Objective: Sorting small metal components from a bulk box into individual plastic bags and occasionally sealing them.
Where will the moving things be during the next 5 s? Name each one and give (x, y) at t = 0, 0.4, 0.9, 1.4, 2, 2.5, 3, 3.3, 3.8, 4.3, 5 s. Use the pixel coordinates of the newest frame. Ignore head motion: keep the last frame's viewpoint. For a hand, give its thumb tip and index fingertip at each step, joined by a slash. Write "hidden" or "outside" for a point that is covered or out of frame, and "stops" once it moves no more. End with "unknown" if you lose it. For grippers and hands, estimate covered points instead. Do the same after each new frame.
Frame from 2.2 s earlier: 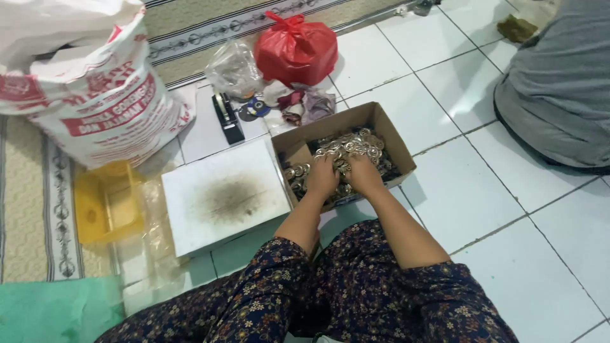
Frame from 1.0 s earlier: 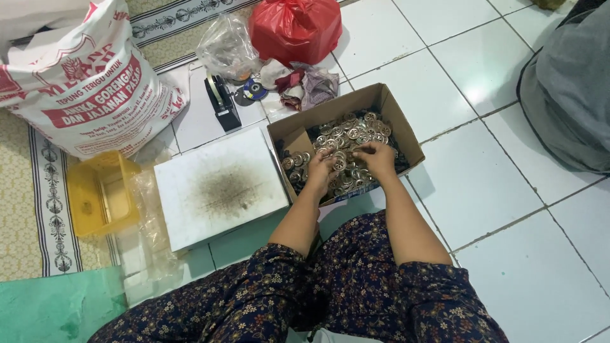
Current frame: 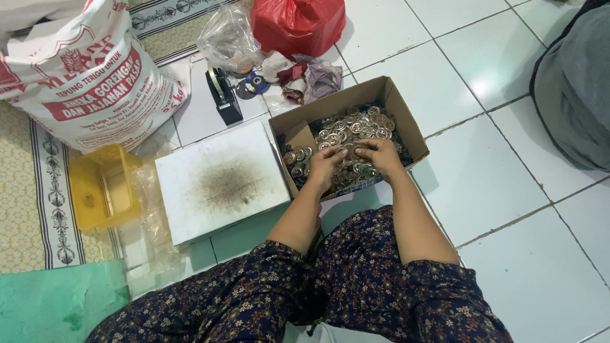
handful of round metal discs: (350, 152) (346, 150) (341, 150) (301, 155) (226, 173) stops
handful of round metal discs: hidden hidden hidden hidden hidden hidden hidden (348, 154) (341, 146) (293, 150) (260, 169)
left hand: (347, 152)/(342, 145) (341, 151)/(336, 146) (341, 150)/(335, 143) (304, 152)/(301, 146) (234, 164)/(233, 154) (297, 156)/(297, 148) (340, 165)/(339, 156) (340, 161)/(340, 153) (338, 148)/(331, 145) (292, 155)/(280, 147) (257, 151)/(251, 141)
right hand: (356, 152)/(357, 143) (355, 147)/(351, 138) (346, 148)/(351, 143) (312, 149)/(315, 146) (263, 164)/(258, 158) (319, 147)/(318, 134) (357, 158)/(354, 149) (354, 162)/(355, 153) (349, 145)/(352, 137) (307, 147)/(306, 137) (290, 147)/(285, 139)

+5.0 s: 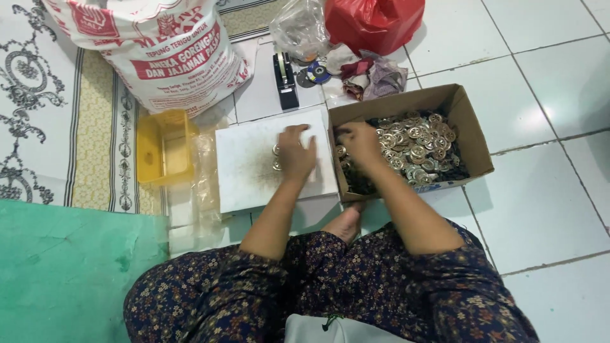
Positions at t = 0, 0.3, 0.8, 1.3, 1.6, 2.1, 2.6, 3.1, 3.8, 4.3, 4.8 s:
handful of round metal discs: (312, 157) (297, 162) (297, 162) (297, 162) (297, 162) (297, 162) hidden hidden hidden hidden hidden
handful of round metal discs: hidden hidden hidden (406, 153) (406, 150) (367, 144) (296, 153) (291, 163) stops
left hand: (313, 138)/(309, 128) (380, 156)/(379, 146) (389, 168)/(388, 161) (401, 150)/(396, 152) (393, 148)/(392, 147) (360, 145)/(358, 143) (292, 157)/(289, 150) (265, 148)/(257, 138) (391, 160)/(397, 153) (388, 160)/(396, 152) (392, 155)/(394, 150)
right hand: (346, 140)/(341, 132) (408, 149)/(404, 141) (415, 164)/(410, 151) (404, 155)/(408, 145) (411, 151)/(416, 139) (370, 147)/(375, 136) (300, 155)/(303, 143) (315, 147)/(309, 135) (423, 167)/(420, 160) (406, 177)/(407, 166) (417, 153)/(422, 144)

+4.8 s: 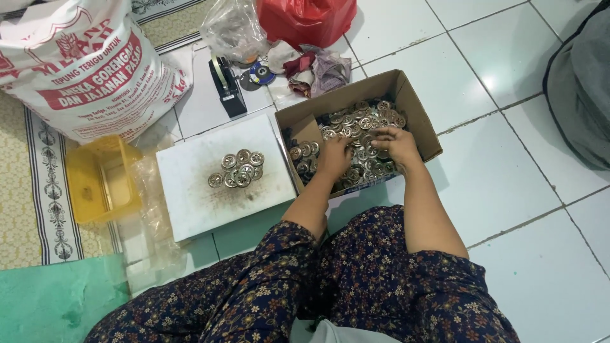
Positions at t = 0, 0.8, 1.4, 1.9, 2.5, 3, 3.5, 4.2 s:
handful of round metal discs: hidden (358, 143) (346, 141) (250, 162) (233, 180) stops
left hand: (349, 148)/(350, 143) (360, 144)/(346, 139) (341, 139)/(336, 136) (252, 156)/(247, 153) (220, 162)/(216, 152) (327, 152)/(328, 146) (337, 155)/(344, 141) (331, 141)/(324, 137)
right hand: (372, 142)/(375, 132) (365, 141)/(368, 130) (354, 138)/(358, 133) (265, 154)/(268, 147) (258, 160)/(256, 152) (349, 141)/(346, 135) (361, 159)/(362, 150) (347, 160)/(349, 154)

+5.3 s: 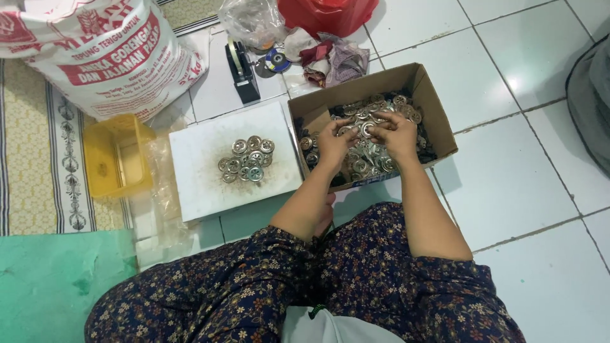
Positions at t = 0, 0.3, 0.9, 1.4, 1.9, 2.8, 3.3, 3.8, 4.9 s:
handful of round metal discs: (362, 129) (321, 135) (240, 160) (240, 167) (240, 167) (240, 167) hidden hidden hidden
handful of round metal discs: hidden hidden hidden hidden hidden hidden hidden (359, 133) (243, 163)
left hand: (356, 129)/(350, 123) (323, 134)/(317, 125) (238, 160)/(237, 153) (235, 157)/(233, 149) (335, 145)/(338, 137) (351, 152)/(352, 139) (348, 143)/(346, 141) (361, 138)/(350, 131) (236, 164)/(236, 158)
right hand: (370, 129)/(376, 115) (334, 132)/(337, 122) (255, 156)/(255, 146) (272, 156)/(266, 145) (361, 138)/(359, 127) (371, 151)/(373, 140) (377, 138)/(382, 135) (368, 137)/(372, 130) (253, 162)/(256, 151)

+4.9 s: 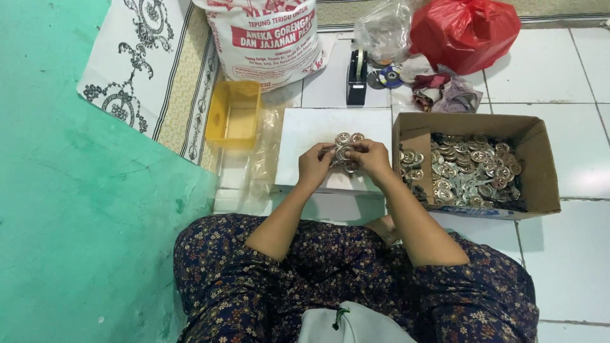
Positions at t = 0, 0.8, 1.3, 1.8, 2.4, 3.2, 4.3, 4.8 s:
handful of round metal discs: hidden hidden hidden hidden (471, 174) (473, 163) (340, 147) (351, 154)
left hand: (333, 152)/(333, 147) (397, 156)/(398, 147) (435, 192)/(435, 188) (435, 191)/(434, 185) (456, 182)/(455, 172) (452, 165)/(445, 160) (336, 152)/(328, 143) (352, 144)/(347, 139)
right hand: (346, 156)/(350, 147) (428, 154)/(430, 143) (469, 197)/(467, 186) (463, 200)/(464, 184) (462, 181)/(462, 176) (470, 165)/(475, 161) (345, 151)/(347, 145) (382, 157)/(381, 149)

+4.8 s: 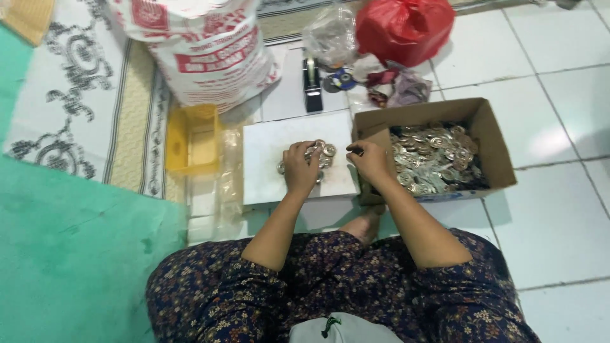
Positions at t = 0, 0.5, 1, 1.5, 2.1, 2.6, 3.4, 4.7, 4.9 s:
handful of round metal discs: hidden hidden hidden hidden (413, 162) (417, 163) (365, 150) (317, 158) (317, 158)
left hand: (319, 150)/(314, 145) (403, 180)/(405, 175) (398, 184)/(404, 174) (403, 185)/(405, 178) (402, 152)/(393, 155) (399, 157)/(396, 152) (365, 153)/(358, 141) (320, 146)/(319, 136) (370, 148)/(374, 136)
right hand: (352, 158)/(350, 150) (437, 181)/(434, 173) (433, 195)/(432, 181) (443, 178)/(442, 162) (415, 189)/(412, 174) (427, 166)/(429, 168) (371, 155)/(376, 145) (378, 138)/(377, 127) (423, 144)/(424, 135)

